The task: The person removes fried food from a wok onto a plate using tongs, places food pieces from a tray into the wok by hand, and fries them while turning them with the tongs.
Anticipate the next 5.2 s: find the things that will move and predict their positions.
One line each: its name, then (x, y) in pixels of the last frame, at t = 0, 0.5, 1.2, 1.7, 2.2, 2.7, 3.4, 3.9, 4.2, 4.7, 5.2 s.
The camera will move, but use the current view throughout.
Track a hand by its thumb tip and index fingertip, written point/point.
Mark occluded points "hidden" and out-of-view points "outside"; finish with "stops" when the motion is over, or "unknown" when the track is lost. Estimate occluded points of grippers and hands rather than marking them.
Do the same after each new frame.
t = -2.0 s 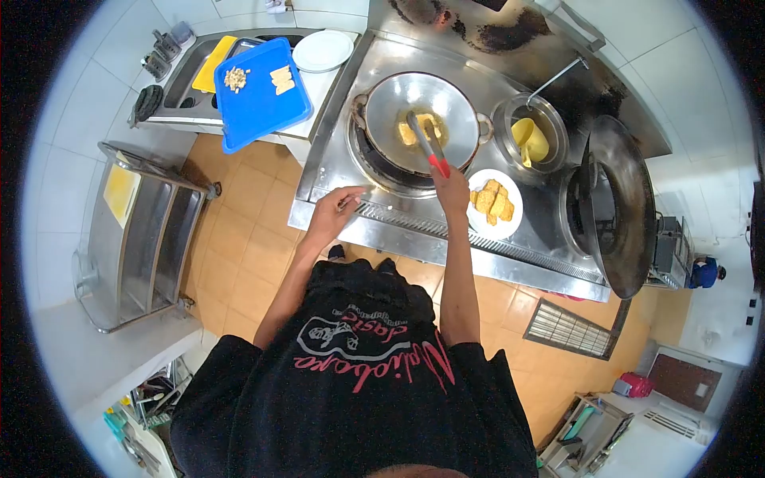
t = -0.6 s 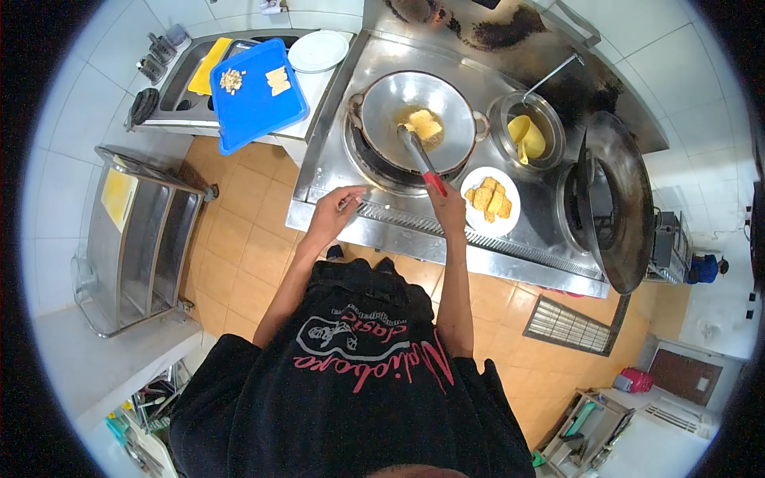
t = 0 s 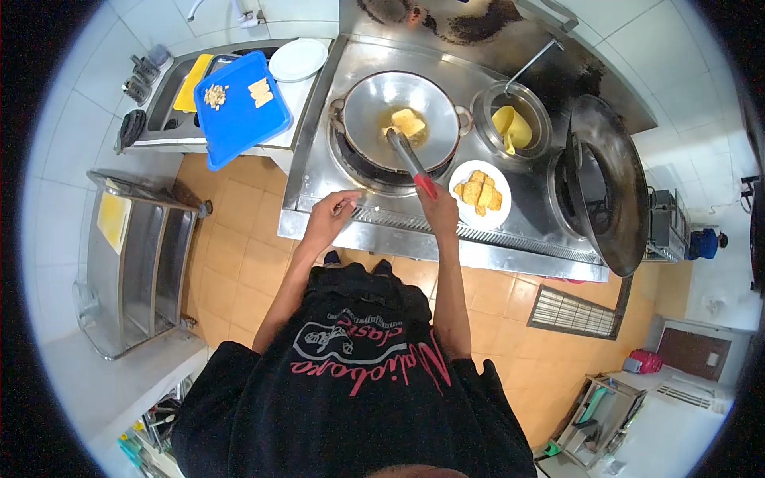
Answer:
metal tongs with red handles: (411, 163) (426, 159) (425, 153) (431, 148) (424, 148) (423, 148) (415, 148) (404, 149) (398, 151) (403, 158) (408, 157)
left hand: (353, 202)/(357, 191) (346, 203)/(349, 193) (343, 203)/(346, 193) (343, 203)/(346, 193) (341, 203)/(344, 192) (342, 204)/(345, 194) (341, 204)/(344, 193) (333, 209)/(334, 197) (329, 211)/(330, 200) (329, 216)/(330, 205) unknown
right hand: (418, 185)/(428, 183) (431, 179)/(439, 187) (438, 166)/(438, 185) (438, 169)/(438, 179) (432, 166)/(435, 178) (432, 171)/(434, 181) (425, 169)/(427, 179) (419, 168)/(419, 183) (413, 172)/(413, 184) (418, 182)/(417, 187) (422, 180)/(422, 190)

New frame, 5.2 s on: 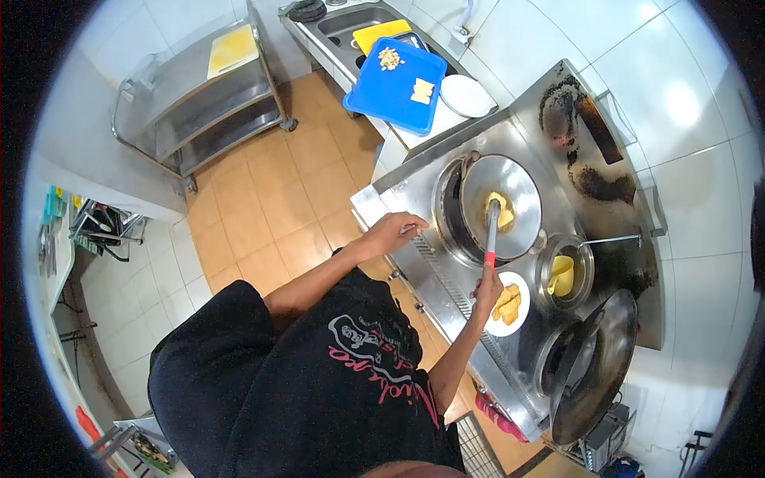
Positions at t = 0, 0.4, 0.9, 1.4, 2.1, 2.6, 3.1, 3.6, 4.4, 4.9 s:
metal tongs with red handles: (493, 235) (493, 233) (490, 222) (490, 218) (499, 243) (508, 243) (512, 243) (504, 246) (508, 241) (513, 244)
golden fried food piece: (506, 219) (506, 219) hidden hidden (509, 207) (513, 215) (517, 216) (525, 219) (530, 219) (537, 221)
right hand: (489, 259)/(481, 265) (489, 259)/(480, 267) (487, 248)/(479, 261) (488, 241)/(478, 256) (491, 264)/(491, 270) (506, 262)/(494, 274) (507, 265)/(500, 270) (500, 266)/(499, 268) (507, 258)/(497, 268) (510, 260)/(503, 263)

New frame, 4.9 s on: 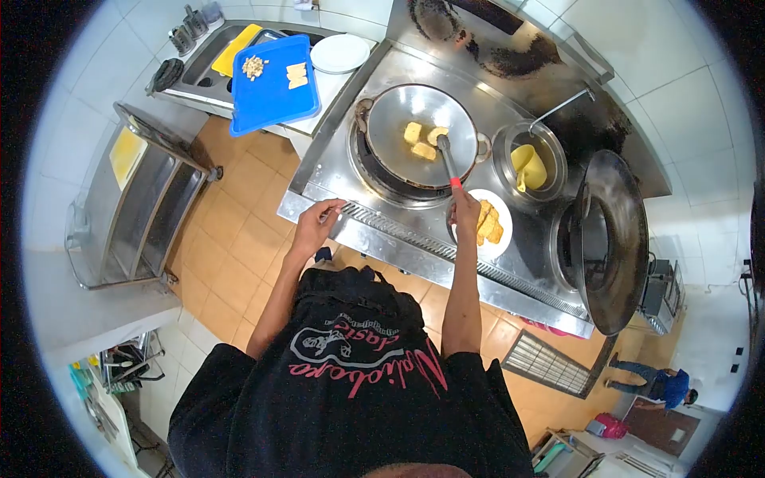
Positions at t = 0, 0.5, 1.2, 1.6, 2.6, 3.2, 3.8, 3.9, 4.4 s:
metal tongs with red handles: (449, 165) (449, 160) (430, 156) (422, 149) (439, 176) (424, 175) (432, 167) (445, 170) (447, 170)
golden fried food piece: (423, 151) (423, 151) (423, 151) (423, 151) (412, 151) (394, 139) (412, 147) stops
golden fried food piece: (412, 133) (412, 133) (407, 130) (403, 121) (419, 130) stops
right hand: (455, 183)/(451, 189) (454, 182)/(456, 185) (441, 175)/(440, 192) (433, 172)/(428, 182) (456, 200)/(452, 211) (433, 197)/(438, 192) (440, 192)/(442, 197) (452, 193)/(450, 206) (456, 185)/(452, 203)

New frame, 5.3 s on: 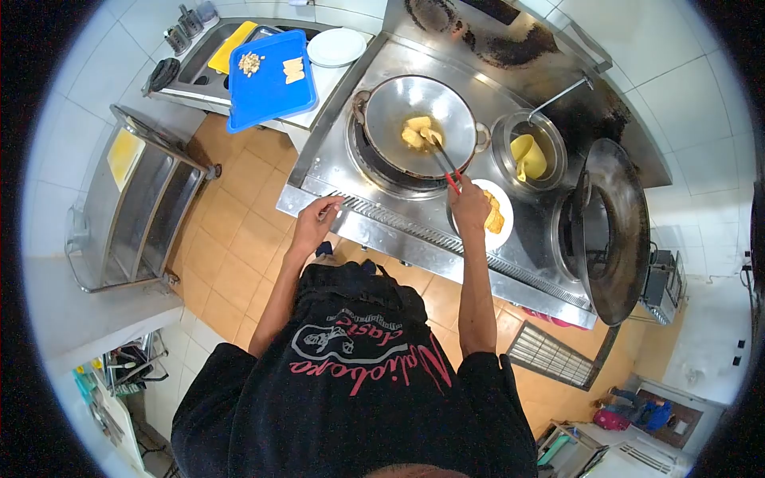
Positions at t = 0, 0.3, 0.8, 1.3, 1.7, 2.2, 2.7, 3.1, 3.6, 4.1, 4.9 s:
metal tongs with red handles: (442, 160) (444, 157) (435, 159) (439, 160) (431, 164) (425, 167) (417, 142) (417, 155) (436, 157) (445, 163) (430, 144)
left hand: (337, 204)/(340, 196) (342, 204)/(344, 197) (341, 206)/(343, 197) (340, 205)/(343, 196) (343, 203)/(345, 196) (365, 177)/(370, 170) (350, 160)/(358, 153) (344, 158)/(351, 153) (362, 175)/(367, 168) (364, 191)/(368, 184) (343, 178)/(347, 171)
right hand: (450, 184)/(463, 176) (446, 179)/(458, 174) (438, 180)/(450, 176) (442, 179)/(453, 179) (434, 183)/(444, 180) (428, 188)/(439, 187) (417, 161)/(429, 166) (417, 178)/(430, 176) (438, 177)/(449, 176) (449, 184)/(460, 179) (431, 166)/(443, 168)

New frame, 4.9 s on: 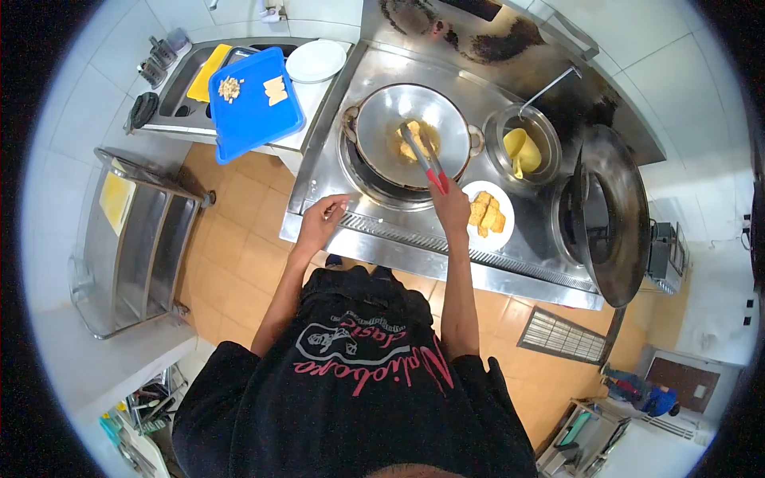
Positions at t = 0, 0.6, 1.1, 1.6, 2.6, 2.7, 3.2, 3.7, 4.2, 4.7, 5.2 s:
metal tongs with red handles: (426, 157) (422, 173) (435, 167) (434, 170) (420, 168) (420, 170) (433, 173) (445, 169) (436, 174) (437, 168) (448, 176)
right hand: (430, 180)/(442, 179) (427, 197)/(438, 194) (438, 188)/(451, 187) (438, 193)/(450, 187) (427, 194)/(440, 186) (426, 195)/(439, 187) (436, 196)/(450, 190) (455, 195)/(454, 216) (453, 195)/(453, 217) (451, 191)/(448, 210) (457, 194)/(463, 204)

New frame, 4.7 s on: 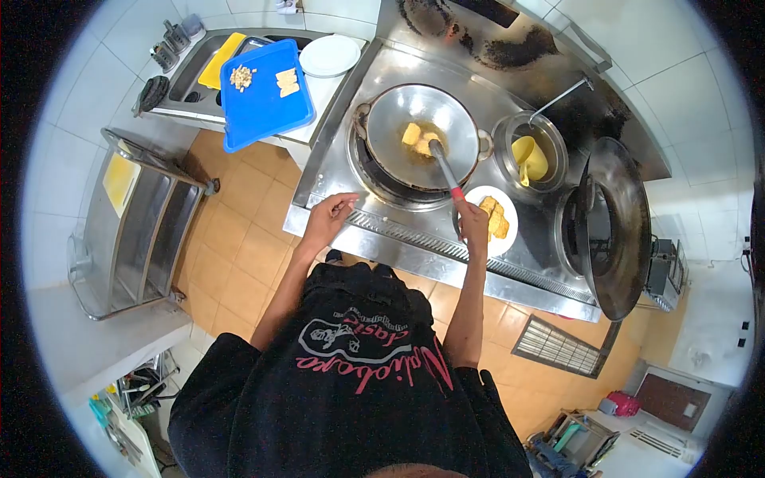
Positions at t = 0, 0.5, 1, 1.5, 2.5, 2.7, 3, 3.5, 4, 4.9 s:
metal tongs with red handles: (446, 170) (456, 178) (449, 169) (441, 160) (443, 168) (442, 167) (445, 159) (438, 155) (439, 159) (421, 162)
golden fried food piece: (432, 140) (432, 140) (430, 138) (426, 138) (419, 136) (419, 136) (426, 125) (425, 131) (424, 134) (480, 217)
right hand: (458, 194)/(454, 213) (464, 197)/(469, 207) (458, 192)/(463, 204) (446, 182)/(453, 186) (459, 186)/(457, 203) (458, 185)/(459, 206) (459, 182)/(458, 202) (445, 175)/(449, 183) (446, 181)/(452, 186) (427, 185)/(438, 178)

